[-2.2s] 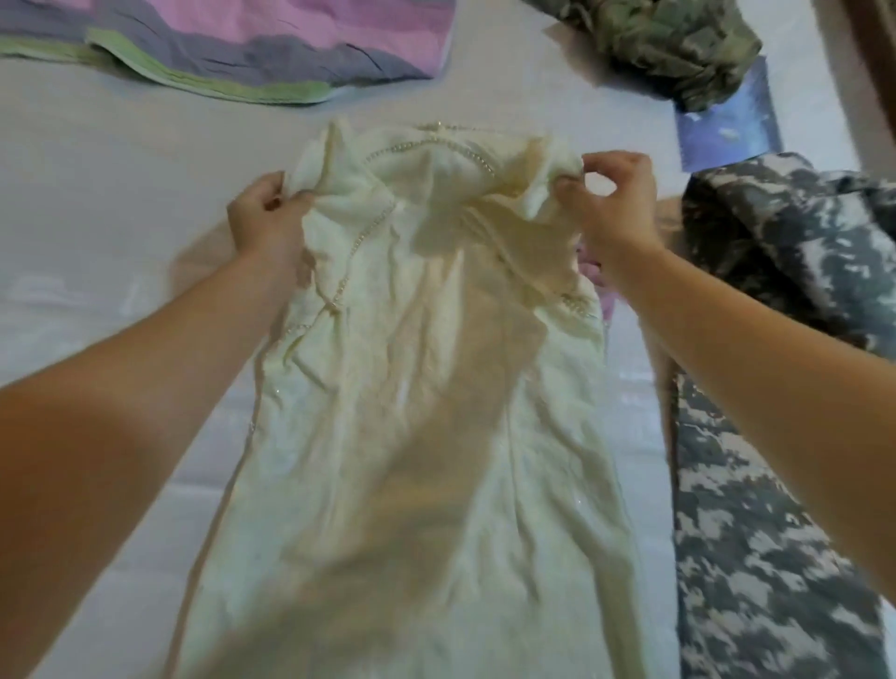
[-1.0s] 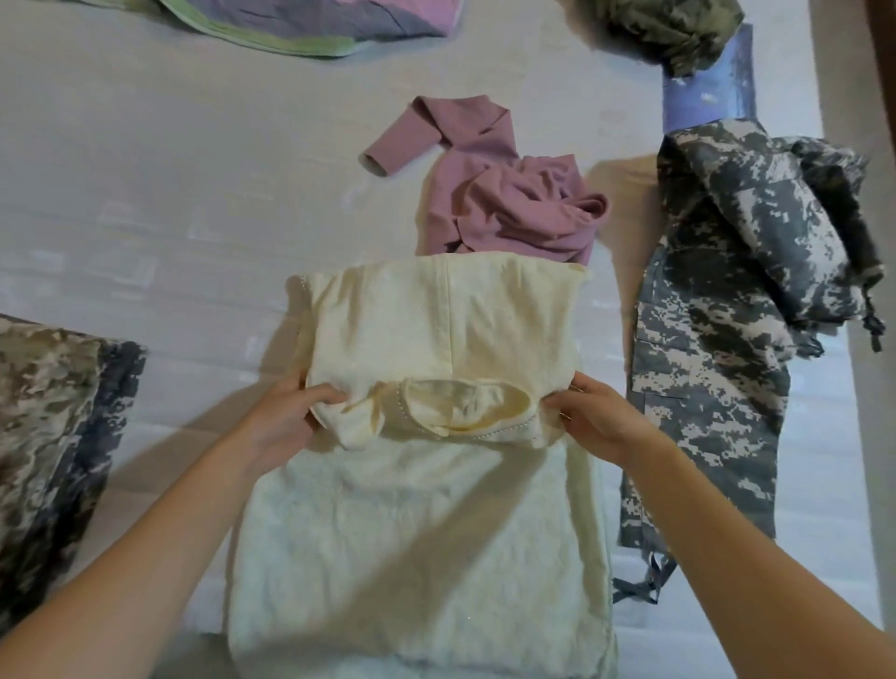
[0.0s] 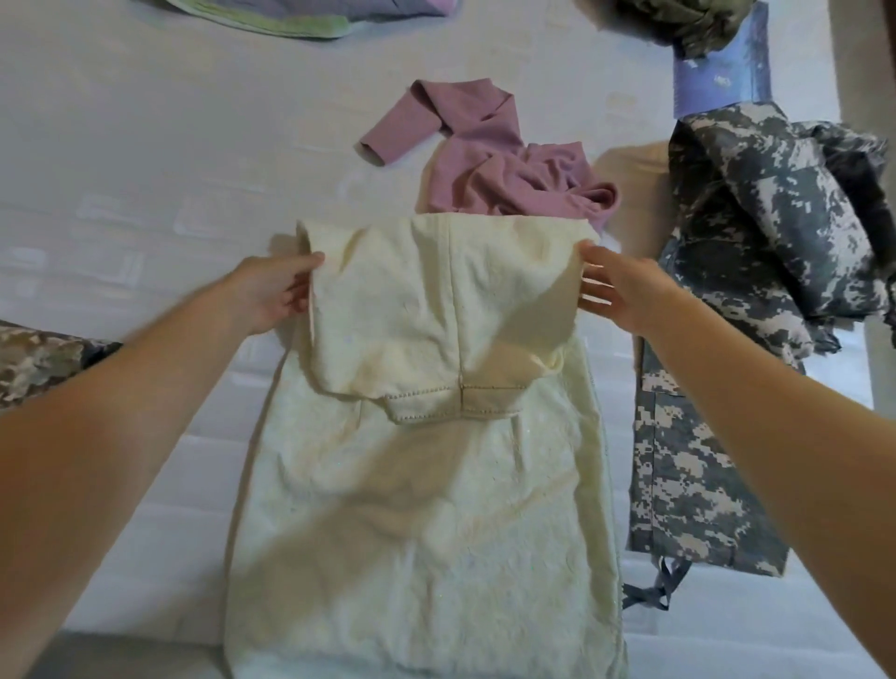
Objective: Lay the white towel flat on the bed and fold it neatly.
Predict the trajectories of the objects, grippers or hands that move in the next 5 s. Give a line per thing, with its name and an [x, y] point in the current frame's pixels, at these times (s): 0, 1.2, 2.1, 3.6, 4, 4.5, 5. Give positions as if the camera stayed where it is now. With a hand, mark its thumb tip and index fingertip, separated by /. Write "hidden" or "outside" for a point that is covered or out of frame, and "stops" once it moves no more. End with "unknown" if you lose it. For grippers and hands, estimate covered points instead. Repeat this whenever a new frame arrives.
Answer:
cream-white cloth garment (towel): [434, 448] [439, 444] [443, 552] [455, 448] [490, 370] [460, 439] [448, 448]
left hand: [326, 258]/[325, 265] [305, 251]/[296, 227] outside/[314, 673] [380, 486]/[376, 485] [377, 142]/[388, 130] [358, 428]/[359, 417] [393, 313]/[415, 228]
right hand: [573, 248]/[574, 261] [599, 269]/[596, 241] outside/[547, 670] [533, 490]/[530, 490] [699, 191]/[685, 176] [560, 453]/[555, 441] [566, 335]/[582, 262]

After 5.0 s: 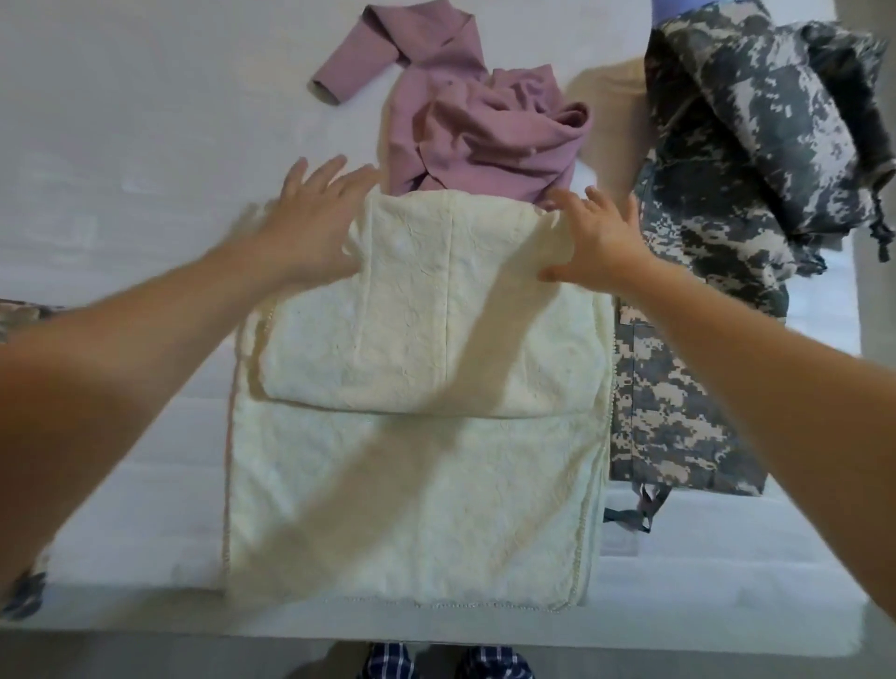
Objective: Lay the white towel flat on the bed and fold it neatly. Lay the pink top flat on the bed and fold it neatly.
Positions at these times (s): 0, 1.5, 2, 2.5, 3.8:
cream-white cloth garment (towel): [424, 392] [421, 450] [403, 463] [490, 466] [415, 467]
pink long-sleeved top: [479, 126] [479, 126] [479, 126] [479, 126] [472, 160]
left hand: [358, 259]/[372, 165] [260, 472]/[219, 462] [263, 488]/[255, 467] [566, 603]/[551, 504] [409, 414]/[391, 375]
right hand: [538, 270]/[552, 191] [484, 470]/[505, 420] [387, 483]/[405, 425] [533, 457]/[537, 458] [502, 212]/[511, 227]

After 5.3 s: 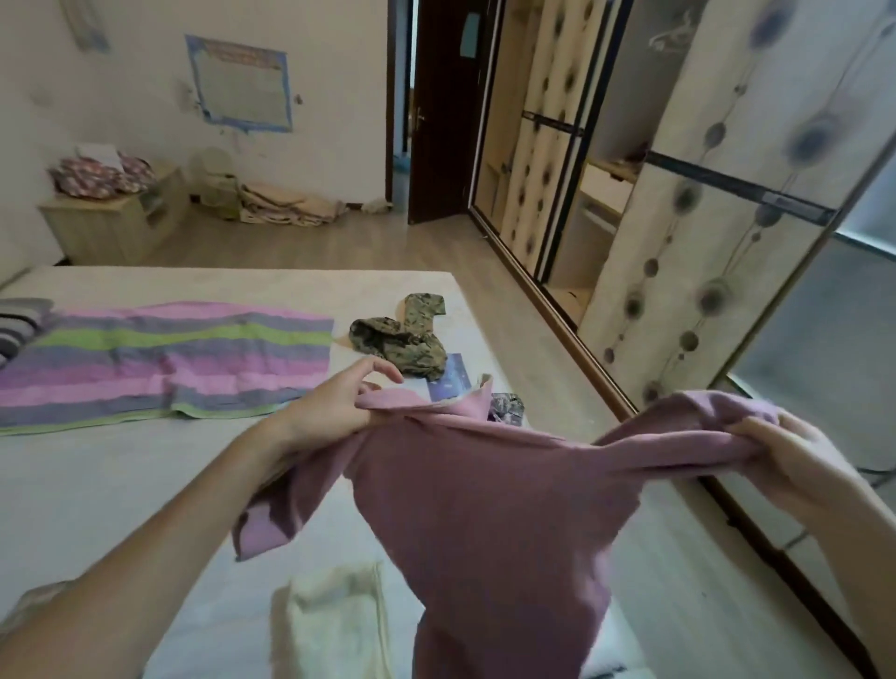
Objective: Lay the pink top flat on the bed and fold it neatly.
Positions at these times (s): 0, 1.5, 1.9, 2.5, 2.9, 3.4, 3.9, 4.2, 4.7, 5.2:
pink long-sleeved top: [497, 518] [470, 391] [490, 405] [494, 461] [583, 439] [477, 407] [369, 425] [341, 356] [318, 472] [326, 582]
left hand: [400, 419]/[405, 388] [342, 375]/[351, 384] [368, 267]/[364, 282] [430, 380]/[438, 385] [583, 319]/[596, 307] [417, 216]/[398, 233] [197, 280]/[203, 290] [146, 240]/[146, 249] [189, 538]/[182, 553] [282, 642]/[274, 647]
right hand: [723, 433]/[703, 420] [522, 235]/[508, 243] [630, 327]/[634, 323] [642, 322]/[625, 314] [582, 279]/[579, 224] [602, 371]/[596, 372] [493, 356]/[505, 351] [456, 254]/[464, 263] [441, 495]/[433, 494] [414, 601]/[417, 591]

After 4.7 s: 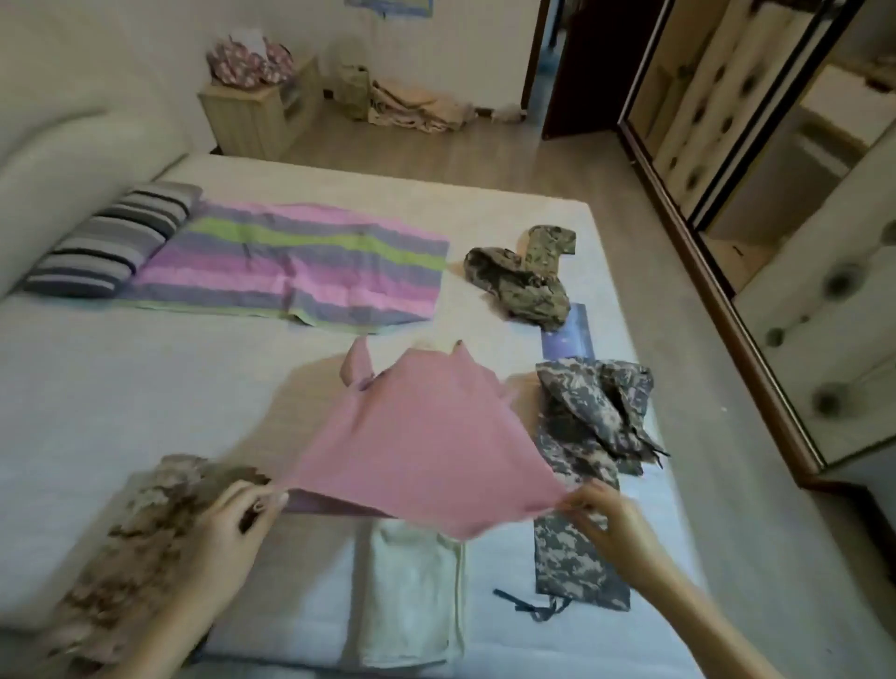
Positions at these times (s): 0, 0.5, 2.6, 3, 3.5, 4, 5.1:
cream-white cloth garment (towel): [412, 594] [412, 594] [412, 594] [412, 594] [412, 594] [412, 594] [564, 661]
pink long-sleeved top: [427, 448] [412, 528] [418, 492] [409, 520] [411, 530] [416, 489] [432, 484]
left hand: [288, 495]/[279, 505] [366, 578]/[358, 575] [384, 486]/[383, 468] [342, 481]/[345, 473] [344, 606]/[340, 605] [340, 494]/[349, 491] outside
right hand: [572, 516]/[562, 512] [498, 576]/[502, 565] [604, 409]/[612, 404] [402, 481]/[411, 459] [473, 603]/[478, 605] [507, 520]/[499, 522] outside

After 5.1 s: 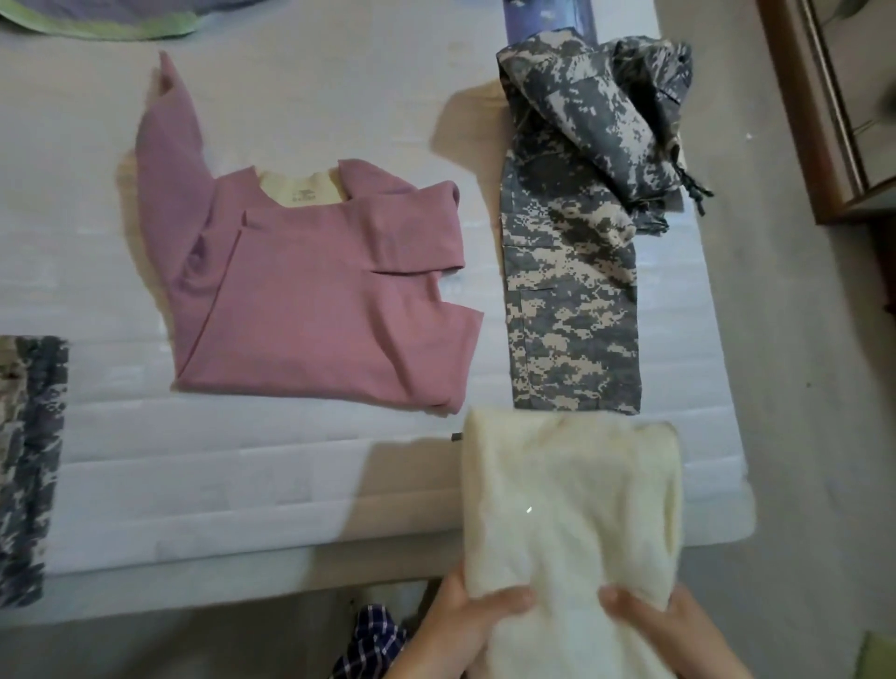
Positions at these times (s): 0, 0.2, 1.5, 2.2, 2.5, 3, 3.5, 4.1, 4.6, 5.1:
cream-white cloth garment (towel): [571, 539] [583, 455] [574, 438] stops
pink long-sleeved top: [322, 294] [322, 294] [292, 378] [300, 368] [283, 340] [315, 354] [328, 360] [320, 353] [314, 344] [320, 338]
left hand: [546, 616]/[525, 564] [522, 489]/[502, 454] [166, 542]/[197, 515] [287, 213]/[288, 214] unknown
right hand: [593, 607]/[592, 571] [605, 496]/[615, 476] [430, 521]/[424, 491] [425, 244]/[415, 214] [366, 231]/[353, 182] [457, 234]/[465, 229] [470, 240]/[485, 240] [349, 298]/[337, 257] [463, 281]/[453, 281] [298, 270]/[300, 234]

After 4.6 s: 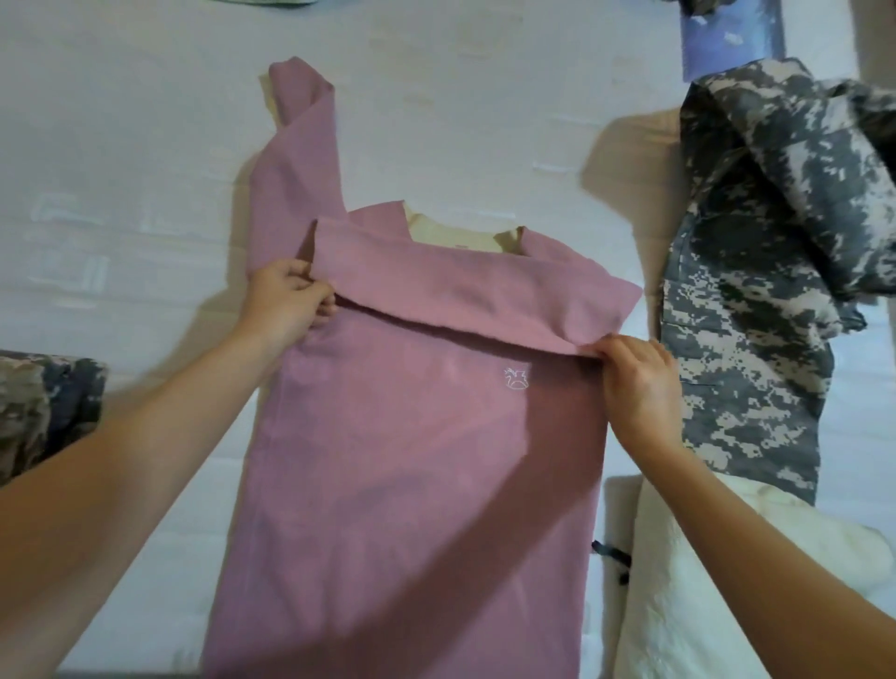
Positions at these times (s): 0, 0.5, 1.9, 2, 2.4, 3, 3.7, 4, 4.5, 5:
pink long-sleeved top: [427, 434] [430, 421] [431, 428] [426, 420] [433, 456] [431, 458] [434, 430] [428, 407] [428, 403] [420, 393]
left hand: [324, 289]/[319, 283] [311, 206]/[263, 159] unknown
right hand: [615, 366]/[596, 361] [405, 319]/[411, 271] [398, 326]/[406, 276] [407, 309]/[409, 280] [544, 317]/[534, 342] [545, 351]/[568, 345] [599, 315]/[604, 325] [605, 316]/[609, 322] [620, 284]/[614, 260] [687, 321]/[671, 306]

